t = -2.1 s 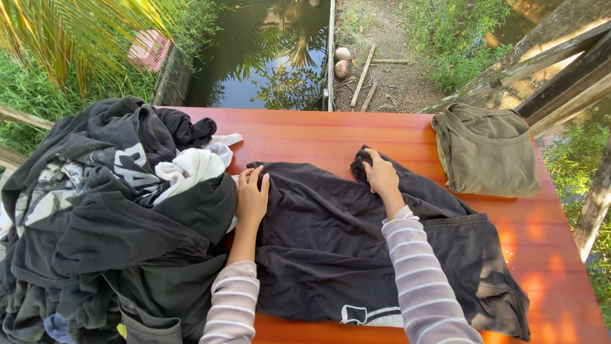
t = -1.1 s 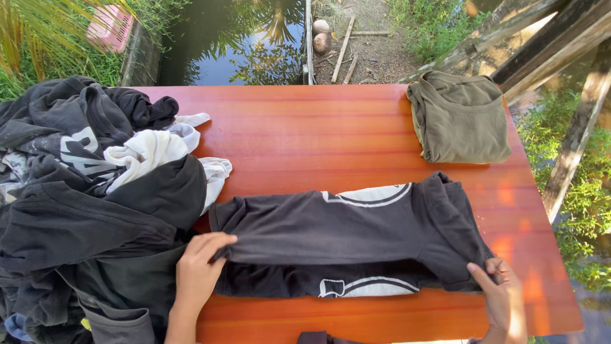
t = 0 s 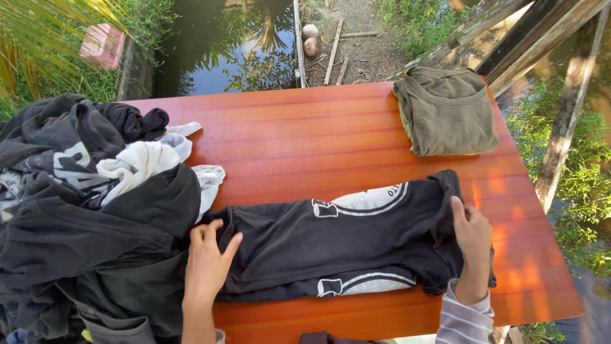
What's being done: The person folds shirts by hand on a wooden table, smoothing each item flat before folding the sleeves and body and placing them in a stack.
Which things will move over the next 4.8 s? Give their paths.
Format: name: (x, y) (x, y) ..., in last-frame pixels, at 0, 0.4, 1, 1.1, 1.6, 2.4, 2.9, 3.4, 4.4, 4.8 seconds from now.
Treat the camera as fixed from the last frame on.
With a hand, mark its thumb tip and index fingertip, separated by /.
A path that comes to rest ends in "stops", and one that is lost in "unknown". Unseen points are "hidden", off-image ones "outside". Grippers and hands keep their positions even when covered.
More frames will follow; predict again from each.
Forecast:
left hand: (239, 237)/(223, 226) (207, 212)/(207, 207) (305, 257)/(294, 222) (302, 259)/(289, 224) (333, 285)/(337, 253) (319, 273)/(327, 263) (315, 282)/(319, 267) (312, 281)/(319, 275) (269, 226)/(265, 201) (266, 284)/(268, 262)
right hand: (452, 201)/(457, 213) (462, 201)/(466, 211) (465, 214)/(471, 215) (478, 219)/(484, 222) (478, 239)/(479, 238) (514, 253)/(502, 251) (477, 233)/(487, 234) (450, 201)/(466, 203) (467, 183)/(473, 184) (461, 242)/(479, 237)

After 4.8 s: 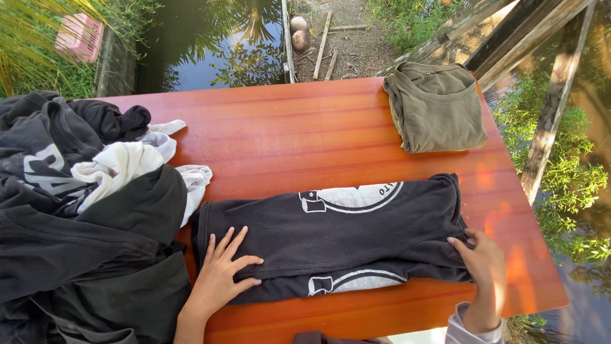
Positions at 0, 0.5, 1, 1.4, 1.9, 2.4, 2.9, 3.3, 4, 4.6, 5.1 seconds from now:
black T-shirt with round white print: (339, 239) (339, 240) (338, 238) (332, 234) (334, 235) (334, 235) (334, 236) (334, 236) (345, 238) (347, 245) (360, 251)
left hand: (259, 284)/(261, 262) (241, 242)/(242, 229) (224, 211)/(222, 204) (350, 256)/(357, 244) (403, 280)/(412, 261) (404, 275)/(411, 258) (391, 281)/(397, 252) (390, 284)/(397, 256) (293, 270)/(291, 268) (268, 282)/(265, 278) (244, 253)/(215, 229)
right hand: (453, 238)/(471, 232) (457, 190)/(458, 171) (447, 176)/(461, 186) (461, 220)/(478, 226) (457, 237)/(466, 234) (462, 228)/(469, 228) (411, 235)/(426, 212) (408, 233)/(422, 210) (392, 263)/(392, 259) (398, 272)/(397, 268) (292, 250)/(296, 218)

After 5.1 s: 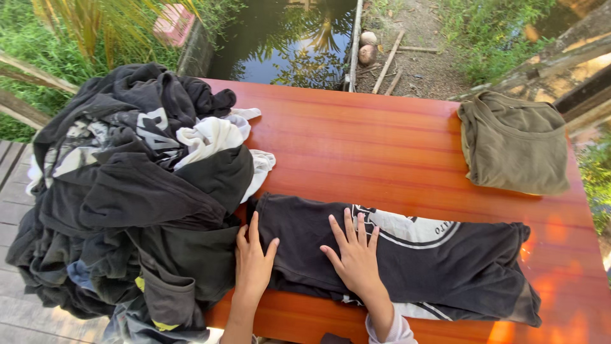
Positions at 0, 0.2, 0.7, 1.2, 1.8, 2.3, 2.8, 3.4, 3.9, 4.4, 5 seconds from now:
black T-shirt with round white print: (391, 260) (392, 260) (417, 255) (419, 257) (418, 251) (423, 250) (421, 250) (422, 248) (373, 243) (332, 249) (348, 247)
left hand: (277, 241)/(254, 213) (278, 255)/(266, 221) (382, 259)/(391, 229) (375, 261)/(381, 241) (408, 204)/(413, 206) (432, 205)/(441, 196) (446, 172)/(449, 169) (340, 243)/(329, 210) (295, 252)/(288, 209) (334, 259)/(337, 222) (364, 230)/(362, 202)
right hand: (323, 246)/(332, 216) (322, 245)/(329, 216) (432, 249)/(400, 220) (419, 251)/(435, 234) (405, 280)/(412, 284) (408, 289)/(422, 298) (409, 292)/(428, 298) (378, 236)/(398, 213) (338, 232)/(345, 211) (347, 236)/(315, 237) (380, 260)/(387, 235)

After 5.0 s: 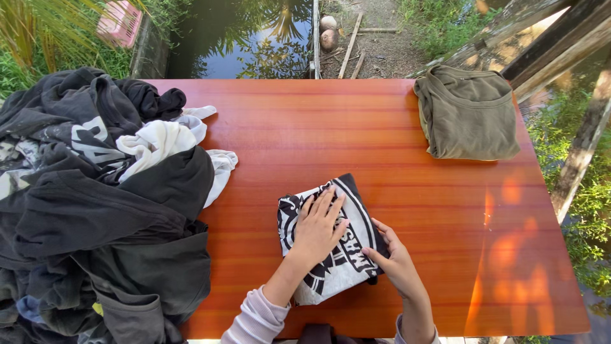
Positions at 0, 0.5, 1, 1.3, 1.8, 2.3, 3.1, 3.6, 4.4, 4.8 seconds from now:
black T-shirt with round white print: (332, 239) (330, 249) (321, 256) (329, 234) (350, 251) (344, 254) (352, 258) (351, 266) (365, 227) (359, 226)
left hand: (347, 220)/(342, 193) (313, 216)/(311, 190) (303, 229)/(289, 194) (303, 245)/(308, 219) (354, 321)/(366, 296) (309, 242)/(305, 213) (316, 303)/(331, 237) (314, 310)/(333, 302) (282, 231)/(283, 215) (331, 245)/(333, 216)
right hand: (365, 248)/(370, 223) (361, 277)/(374, 261) (348, 270)/(362, 245) (357, 243)/(366, 225) (407, 240)/(411, 226) (389, 234)/(393, 213) (400, 288)/(393, 277) (376, 224)/(379, 203) (368, 238)/(403, 209) (434, 230)/(435, 215)

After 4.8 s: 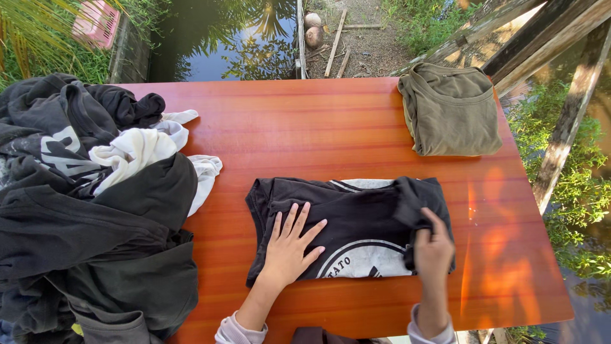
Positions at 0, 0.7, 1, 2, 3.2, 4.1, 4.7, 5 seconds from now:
black T-shirt with round white print: (351, 229) (332, 228) (336, 226) (398, 226) (320, 226) (316, 230) (323, 247) (328, 240)
left hand: (323, 249)/(325, 220) (270, 214)/(294, 196) (287, 226)/(275, 196) (329, 248)/(333, 218) (276, 214)/(291, 197) (229, 210)/(228, 193) (276, 214)/(286, 211) (285, 206)/(288, 194)
right hand: (425, 231)/(426, 216) (379, 224)/(385, 201) (284, 262)/(292, 224) (553, 239)/(540, 214) (316, 235)/(326, 226) (297, 258)/(285, 232) (373, 204)/(360, 202) (373, 207)/(377, 188)

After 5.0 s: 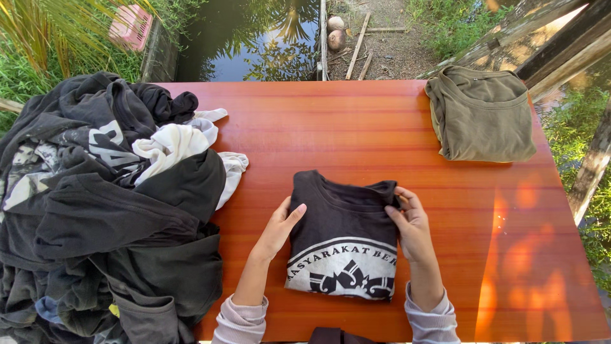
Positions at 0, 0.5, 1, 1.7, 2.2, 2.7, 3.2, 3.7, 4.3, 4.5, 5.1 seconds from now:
black T-shirt with round white print: (343, 239) (345, 229) (345, 229) (350, 238) (388, 125) (382, 122) (388, 134) stops
plain charcoal garment: (107, 215) (107, 215) (107, 215) (107, 215) (107, 215) (107, 215) (107, 215) (107, 215) (107, 215) (107, 215) (215, 216)
left hand: (300, 204)/(303, 193) (341, 242)/(341, 211) (339, 289)/(338, 247) (317, 236)/(322, 230) (353, 137)/(342, 113) (352, 141)/(353, 113) (369, 146)/(367, 125) (358, 171)/(356, 147) (296, 261)/(300, 245) (244, 273)/(247, 262) (174, 295)/(167, 292)
right hand: (388, 207)/(392, 188) (341, 222)/(349, 195) (335, 276)/(348, 245) (387, 233)/(383, 222) (431, 127)/(434, 115) (393, 134)/(400, 119) (374, 150)/(380, 132) (372, 152)/(379, 132) (337, 171)/(342, 157) (228, 206)/(222, 194) (292, 194)/(282, 190)

